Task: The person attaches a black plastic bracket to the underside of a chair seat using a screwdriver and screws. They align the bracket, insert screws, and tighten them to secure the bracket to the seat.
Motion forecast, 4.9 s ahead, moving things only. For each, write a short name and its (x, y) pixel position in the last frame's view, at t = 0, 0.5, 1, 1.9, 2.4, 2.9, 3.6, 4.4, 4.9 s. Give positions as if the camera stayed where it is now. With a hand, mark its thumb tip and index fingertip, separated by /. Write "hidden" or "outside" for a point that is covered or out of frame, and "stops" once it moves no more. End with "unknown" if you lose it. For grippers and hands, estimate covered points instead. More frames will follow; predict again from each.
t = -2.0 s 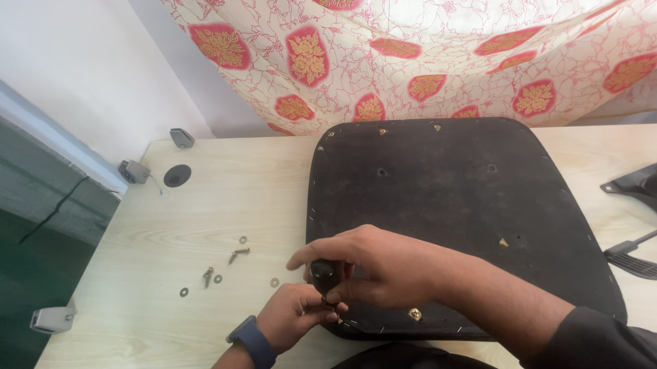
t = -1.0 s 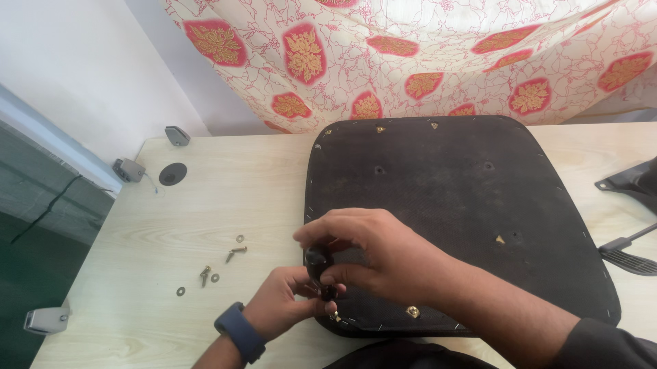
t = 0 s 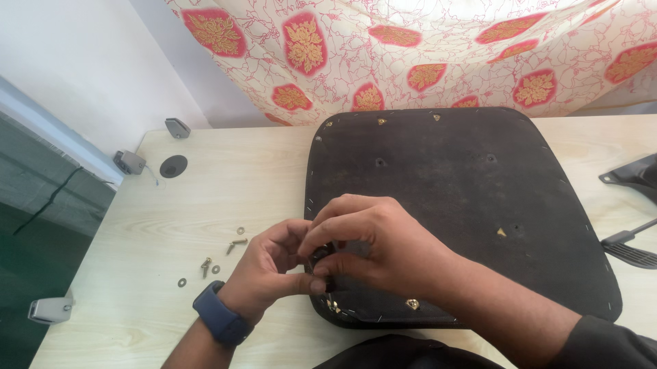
black-handled screwdriver: (323, 261) (325, 258) (327, 267) (319, 261) (314, 267) (318, 267) (320, 265) (313, 272) (318, 268)
left hand: (321, 284)/(326, 233) (325, 292)/(324, 245) (320, 289)/(332, 255) (321, 291)/(326, 263) (313, 289)/(320, 268) (319, 293)/(327, 266) (318, 291)/(325, 273) (319, 304)/(335, 282) (319, 297)/(335, 280)
right hand: (321, 280)/(302, 254) (329, 267)/(312, 243) (330, 277)/(307, 257) (319, 280)/(298, 235) (323, 282)/(294, 244) (311, 291)/(290, 258) (315, 289)/(297, 252) (332, 271)/(288, 252) (327, 271)/(293, 250)

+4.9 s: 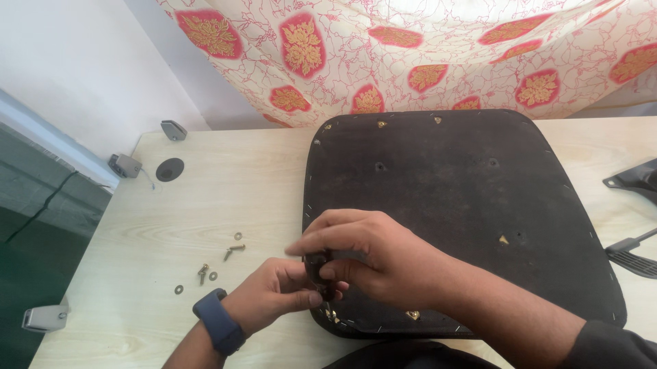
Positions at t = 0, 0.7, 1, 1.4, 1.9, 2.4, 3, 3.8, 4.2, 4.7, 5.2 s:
left hand: (320, 302)/(336, 284) (316, 300)/(324, 284) (320, 302)/(330, 275) (322, 305)/(328, 271) (317, 305)/(326, 276) (324, 314)/(330, 279) (326, 308)/(335, 272) (318, 307)/(332, 274) (325, 300)/(331, 269) stops
right hand: (328, 278)/(294, 257) (320, 285)/(284, 252) (323, 283)/(288, 263) (316, 291)/(281, 262) (317, 290)/(289, 261) (314, 299)/(287, 268) (328, 277)/(300, 265) (326, 282)/(300, 248) (323, 278)/(297, 244) (324, 277)/(295, 235) (327, 273)/(302, 241)

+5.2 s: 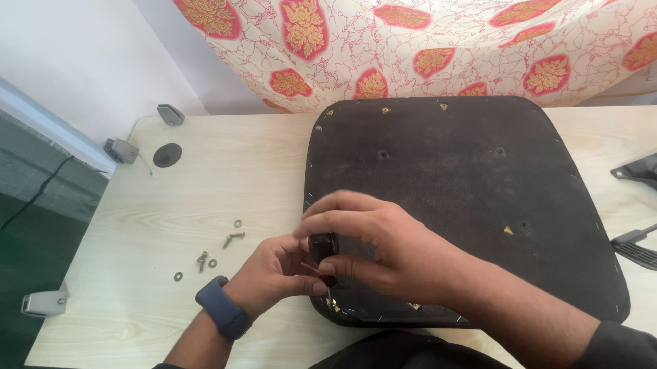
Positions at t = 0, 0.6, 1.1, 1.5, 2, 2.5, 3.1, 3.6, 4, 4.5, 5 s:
right hand: (328, 267)/(302, 233) (326, 271)/(302, 230) (325, 274)/(299, 233) (328, 264)/(302, 231) (322, 272)/(303, 239) (321, 263)/(307, 230) (323, 266)/(303, 237) (320, 265)/(302, 244) (331, 253)/(305, 226) (336, 244)/(299, 228) (335, 257)/(302, 224)

